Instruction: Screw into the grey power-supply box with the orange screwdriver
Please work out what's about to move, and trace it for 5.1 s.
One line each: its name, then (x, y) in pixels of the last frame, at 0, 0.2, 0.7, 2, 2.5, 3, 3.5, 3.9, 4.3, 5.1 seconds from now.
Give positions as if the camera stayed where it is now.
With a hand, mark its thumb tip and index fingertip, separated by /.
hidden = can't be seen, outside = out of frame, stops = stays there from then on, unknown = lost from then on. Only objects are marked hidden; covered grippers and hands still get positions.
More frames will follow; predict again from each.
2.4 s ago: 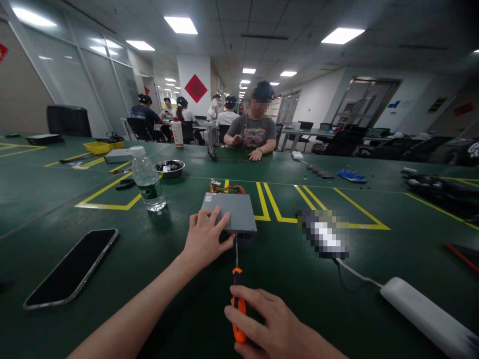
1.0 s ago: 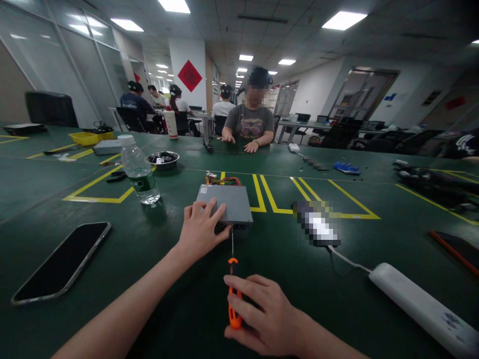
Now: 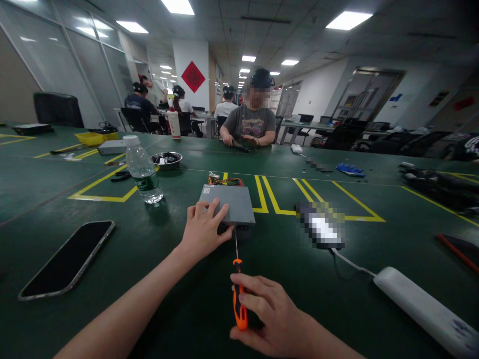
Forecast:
orange and black screwdriver: (238, 278) (235, 278) (236, 277) (237, 277) (262, 278) (264, 275) (259, 277) (253, 278) stops
right hand: (239, 337)/(236, 302) (237, 333)/(229, 301) (235, 334)/(232, 302) (238, 334)/(234, 300) (268, 321)/(257, 300) (272, 312)/(261, 293) (265, 325)/(252, 296) (255, 336)/(247, 296) (248, 338)/(243, 297) (250, 335)/(250, 303)

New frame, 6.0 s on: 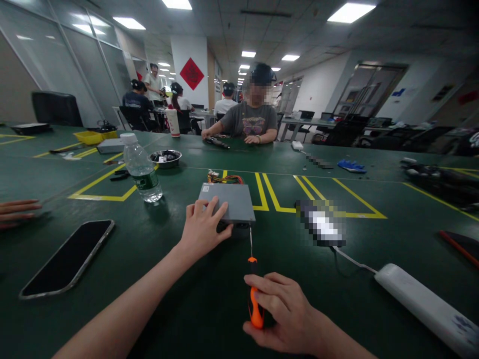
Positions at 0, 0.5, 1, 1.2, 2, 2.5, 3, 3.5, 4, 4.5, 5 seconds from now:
orange and black screwdriver: (254, 276) (255, 276) (256, 275) (255, 275) (246, 276) (241, 276) stops
right hand: (252, 328)/(252, 301) (253, 324)/(249, 297) (257, 326)/(252, 296) (258, 327)/(247, 296) (248, 329)/(247, 296) (241, 333)/(233, 297) (238, 330)/(229, 301) (235, 328)/(226, 304) (237, 327)/(229, 306) (236, 330)/(231, 307) (234, 333)/(234, 307)

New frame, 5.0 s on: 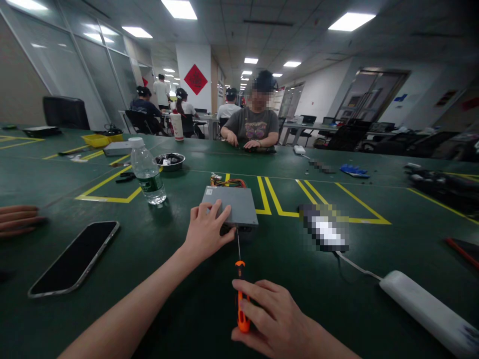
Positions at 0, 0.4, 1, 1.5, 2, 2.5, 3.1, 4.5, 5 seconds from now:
orange and black screwdriver: (241, 280) (240, 280) (242, 279) (241, 280) (242, 279) (241, 279) (239, 280) (265, 286) (270, 278)
right hand: (237, 336)/(238, 310) (239, 329)/(235, 308) (243, 333)/(238, 306) (240, 332)/(237, 306) (242, 335)/(239, 296) (241, 334)/(234, 298) (237, 336)/(231, 302) (270, 337)/(264, 307) (278, 321)/(271, 297)

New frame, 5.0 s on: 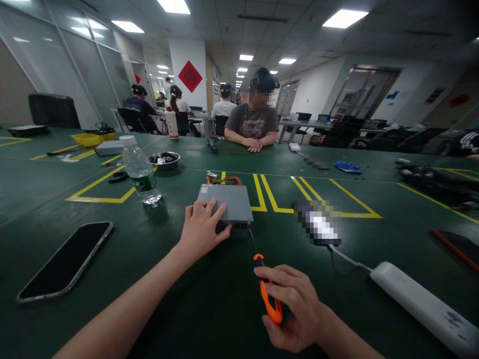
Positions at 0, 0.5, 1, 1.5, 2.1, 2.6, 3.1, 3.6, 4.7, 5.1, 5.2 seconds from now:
orange and black screwdriver: (263, 273) (262, 273) (263, 272) (252, 275) (249, 276) (251, 276) (250, 276) (248, 275) stops
right hand: (272, 314)/(264, 292) (269, 313)/(263, 290) (271, 309)/(263, 288) (249, 326)/(247, 296) (243, 328)/(245, 302) (246, 329)/(250, 299) (247, 330)/(248, 296) (246, 327)/(242, 295) (242, 323)/(240, 297) (243, 323)/(236, 296) (242, 326)/(241, 299)

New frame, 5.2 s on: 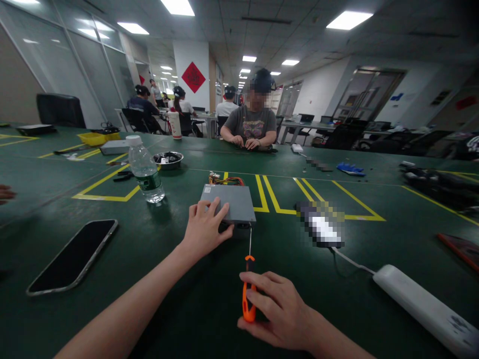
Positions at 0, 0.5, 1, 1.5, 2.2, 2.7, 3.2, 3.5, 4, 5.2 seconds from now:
orange and black screwdriver: (249, 274) (250, 274) (250, 275) (253, 275) (249, 275) (248, 281) (243, 276) (242, 276) (242, 274) (239, 279)
right hand: (246, 323)/(245, 297) (246, 321)/(246, 302) (246, 323)/(245, 303) (250, 322)/(246, 300) (245, 323)/(241, 296) (248, 329)/(240, 302) (241, 325)/(235, 298) (240, 325)/(235, 296) (243, 324)/(236, 291) (237, 333)/(230, 297)

